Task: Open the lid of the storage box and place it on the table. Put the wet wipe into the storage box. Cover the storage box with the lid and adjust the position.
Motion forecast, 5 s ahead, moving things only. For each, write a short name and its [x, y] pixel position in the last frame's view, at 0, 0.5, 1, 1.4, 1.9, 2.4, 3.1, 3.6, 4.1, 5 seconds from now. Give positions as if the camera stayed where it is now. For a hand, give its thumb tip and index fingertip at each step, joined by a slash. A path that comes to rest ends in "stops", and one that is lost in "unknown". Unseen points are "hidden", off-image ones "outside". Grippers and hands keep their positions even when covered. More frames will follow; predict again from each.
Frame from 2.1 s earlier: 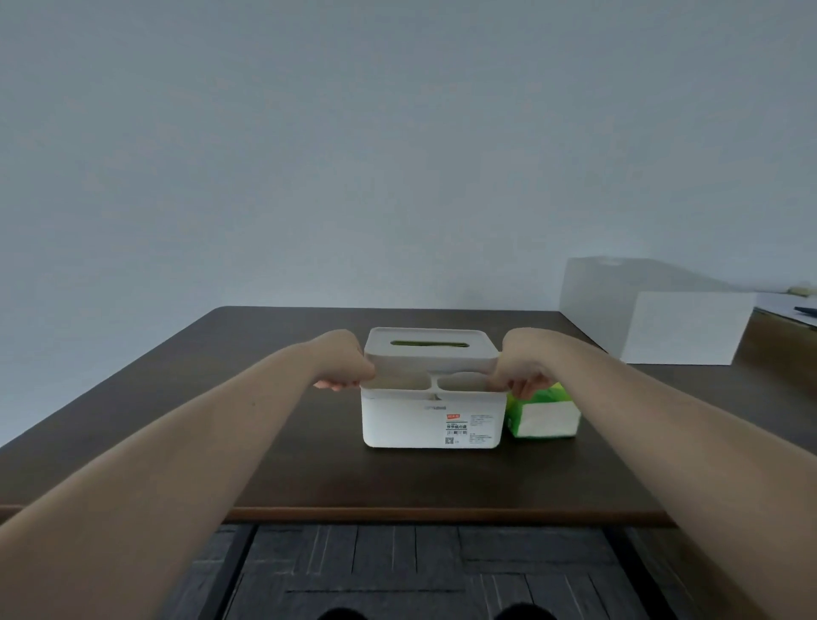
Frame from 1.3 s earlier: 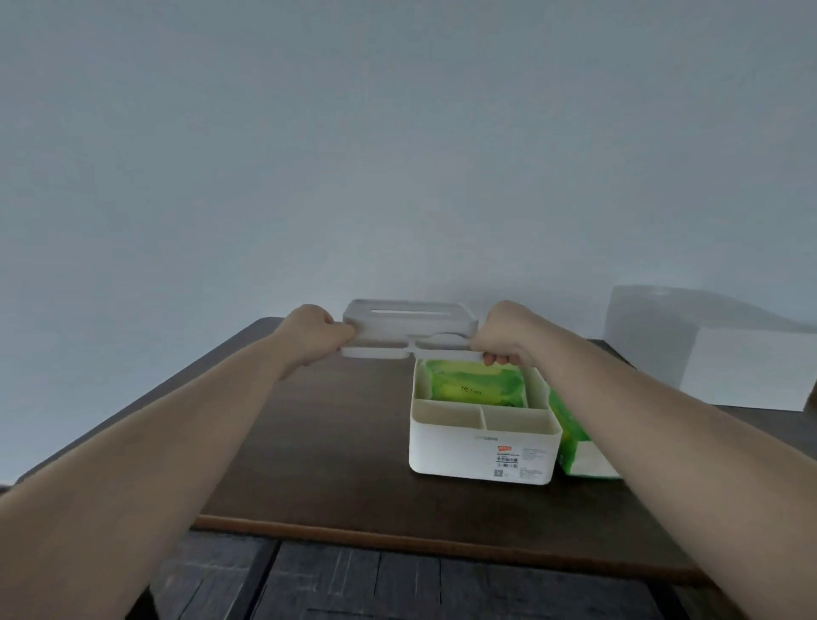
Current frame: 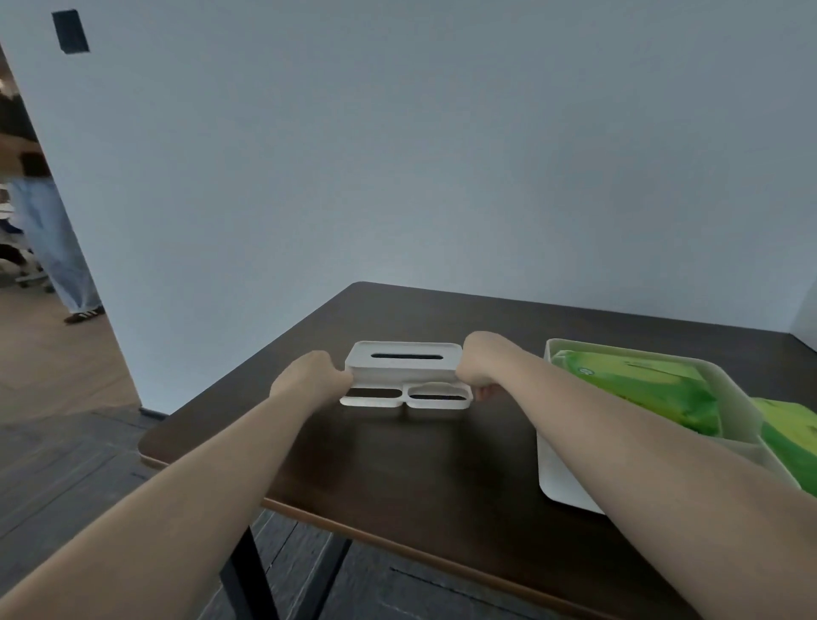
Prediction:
white slotted lid: [406, 373] [423, 370] [423, 370] [423, 370] [423, 370] [423, 370] [423, 370] [423, 370] [423, 370] [406, 355]
flattened green wipe pack: [641, 387] [641, 387] [641, 387] [646, 380] [654, 295] [577, 321] [550, 358] stops
full green wipe pack: [789, 438] [789, 438] [789, 438] [789, 438] [792, 449] [716, 304] [664, 387] [649, 387] stops
left hand: [341, 371]/[330, 385] [452, 337]/[452, 345] [582, 351]/[561, 369] [568, 330]/[568, 343] [564, 271]/[565, 288] [526, 290]/[527, 303] [494, 344]/[493, 350] [432, 329]/[432, 337] [329, 373]/[326, 371] [345, 347]/[345, 356]
right hand: [474, 372]/[477, 390] [589, 330]/[589, 346] [736, 386]/[777, 374] [758, 448]/[787, 401] [757, 426]/[767, 377] [698, 331]/[690, 242] [649, 417]/[579, 346] [576, 318]/[565, 320] [445, 346]/[442, 346] [469, 344]/[468, 350]

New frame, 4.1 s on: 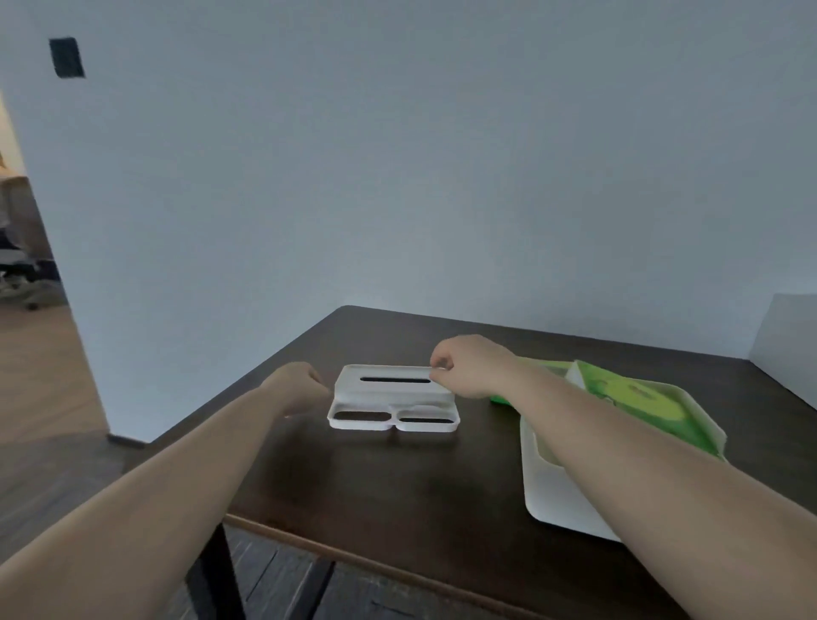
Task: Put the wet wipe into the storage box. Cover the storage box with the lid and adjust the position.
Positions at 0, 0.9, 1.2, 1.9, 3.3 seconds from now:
white slotted lid: [394, 396] [398, 379] [444, 339] [653, 422] [631, 423]
left hand: [320, 396]/[317, 394] [336, 371]/[337, 380] [371, 333]/[367, 338] [551, 349]/[535, 366] [526, 372]/[529, 363]
right hand: [435, 370]/[432, 370] [457, 368]/[455, 375] [504, 323]/[512, 329] [731, 422]/[732, 432] [705, 418]/[695, 430]

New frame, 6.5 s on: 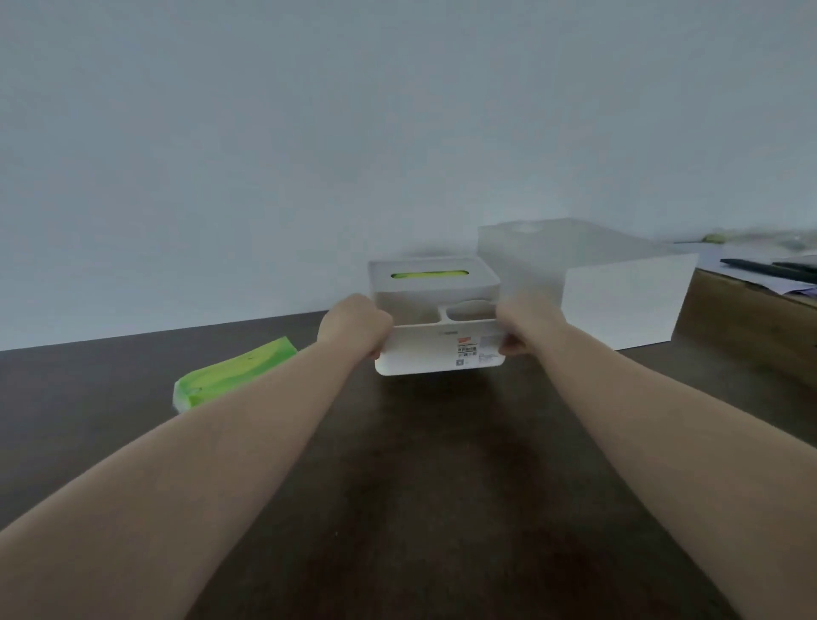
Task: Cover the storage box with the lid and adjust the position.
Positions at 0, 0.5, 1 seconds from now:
white slotted lid: [435, 289] [449, 280] [449, 278]
white storage box: [438, 335] [453, 315] [452, 312]
left hand: [370, 342]/[378, 347] [401, 311]/[406, 318] [397, 329]/[401, 341]

